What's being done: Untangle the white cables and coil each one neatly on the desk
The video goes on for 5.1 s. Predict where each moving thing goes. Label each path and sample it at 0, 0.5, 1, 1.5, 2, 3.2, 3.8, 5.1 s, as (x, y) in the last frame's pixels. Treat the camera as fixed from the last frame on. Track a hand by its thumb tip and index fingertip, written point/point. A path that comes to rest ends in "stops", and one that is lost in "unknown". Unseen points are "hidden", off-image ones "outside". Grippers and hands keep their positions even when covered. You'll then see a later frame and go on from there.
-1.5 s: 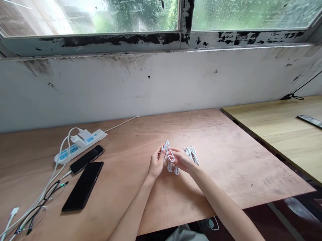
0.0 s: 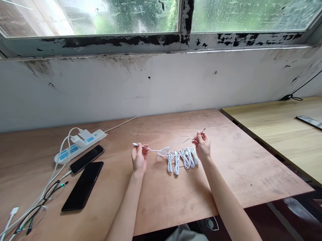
white USB cable: (165, 150) (165, 154) (160, 145) (164, 150) (163, 155) (165, 149) (166, 149) (161, 148)
left hand: (141, 142)/(142, 146) (155, 146)/(159, 147) (127, 142)/(129, 139) (147, 143)/(148, 143) (153, 144)/(155, 143) (162, 149)/(161, 143) (161, 151)/(160, 142) (133, 143)/(133, 142)
right hand: (198, 132)/(198, 135) (182, 139)/(184, 142) (210, 130)/(213, 135) (173, 149)/(173, 150) (168, 157)/(168, 157) (170, 149)/(173, 155) (177, 142)/(177, 147) (196, 131)/(190, 137)

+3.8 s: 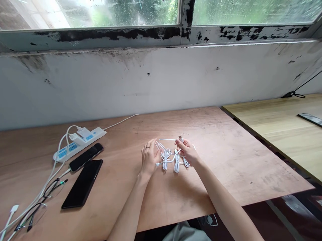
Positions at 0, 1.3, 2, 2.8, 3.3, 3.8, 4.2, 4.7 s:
white USB cable: (165, 147) (160, 146) (170, 142) (168, 140) (164, 148) (161, 145) (165, 138) (166, 136)
left hand: (161, 149)/(160, 140) (132, 142)/(132, 140) (96, 148)/(98, 147) (61, 160)/(69, 156) unknown
right hand: (177, 140)/(176, 145) (196, 129)/(190, 135) (233, 128)/(233, 126) (253, 130)/(254, 129) (249, 127)/(249, 126) unknown

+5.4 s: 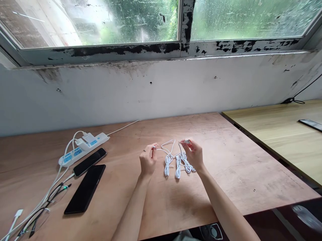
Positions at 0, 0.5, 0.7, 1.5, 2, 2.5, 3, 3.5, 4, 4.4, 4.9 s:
white USB cable: (170, 145) (171, 143) (173, 143) (168, 135) (160, 134) (153, 137) (151, 134) (167, 134) (172, 145) (169, 144) (171, 149)
left hand: (156, 148)/(158, 145) (169, 156)/(170, 155) (175, 160)/(173, 157) (163, 150)/(164, 150) (152, 147)/(152, 151) (142, 146)/(141, 151) (138, 146)/(138, 151) (155, 148)/(153, 154) (160, 153)/(157, 158) (161, 150)/(159, 154) (170, 156)/(169, 157)
right hand: (182, 144)/(181, 145) (204, 136)/(203, 132) (208, 137)/(207, 136) (202, 137)/(192, 136) (186, 148)/(187, 155) (190, 142)/(189, 143) (189, 142)/(186, 143) (194, 137)/(193, 142) (205, 133)/(205, 137) (188, 140)/(186, 144) (180, 144)/(178, 143)

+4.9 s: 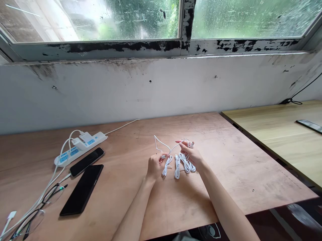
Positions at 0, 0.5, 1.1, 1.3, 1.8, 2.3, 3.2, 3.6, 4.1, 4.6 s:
white USB cable: (170, 149) (185, 143) (168, 141) (173, 132) (195, 145) (187, 148) (187, 147) (185, 148) (178, 153) (181, 152)
left hand: (169, 156)/(169, 157) (164, 152)/(166, 155) (149, 148)/(155, 152) (157, 149)/(161, 152) (170, 160)/(170, 168) (147, 145)/(153, 146) (171, 157)/(174, 154) (174, 158)/(175, 158) (174, 155)/(172, 160) (178, 163)/(179, 162)
right hand: (179, 144)/(178, 143) (184, 140)/(183, 144) (180, 152)/(181, 154) (184, 141)/(183, 143) (204, 133)/(202, 140) (183, 149)/(183, 148) (189, 138)/(189, 140) (180, 143)/(178, 145) (173, 149)/(173, 153) (181, 143)/(178, 149)

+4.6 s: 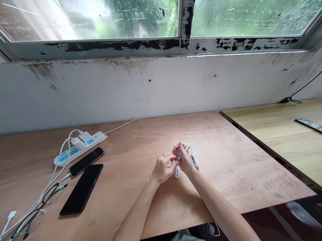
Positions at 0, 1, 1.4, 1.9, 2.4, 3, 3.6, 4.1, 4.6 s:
white USB cable: (180, 151) (178, 152) (175, 155) (177, 154) (183, 150) (176, 155) (177, 154) (177, 155) (177, 159)
left hand: (178, 162)/(179, 161) (176, 158)/(177, 159) (176, 160)/(177, 150) (175, 159)/(172, 153) (177, 159)/(177, 162) (178, 160)/(174, 153) (176, 160)/(179, 153) (178, 160)/(181, 159) (180, 161)/(181, 163)
right hand: (180, 143)/(177, 148) (175, 146)/(173, 154) (174, 148)/(171, 153) (184, 141)/(181, 150) (188, 139)/(181, 143) (179, 143)/(175, 152) (173, 148)/(174, 146) (175, 144)/(173, 143) (180, 141)/(179, 144)

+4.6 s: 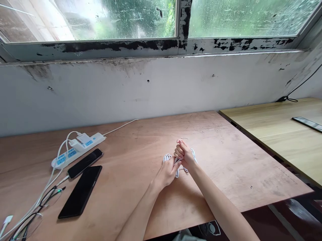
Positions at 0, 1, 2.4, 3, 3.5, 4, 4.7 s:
white USB cable: (177, 159) hidden (167, 149) (170, 152) stops
thin twist tie: (184, 138) (182, 140) (166, 155) stops
right hand: (179, 141)/(178, 144) (183, 140)/(183, 139) (166, 156)/(166, 150) (166, 158)/(167, 158) (164, 156)/(165, 155) (165, 157)/(167, 157) (167, 155)/(169, 158)

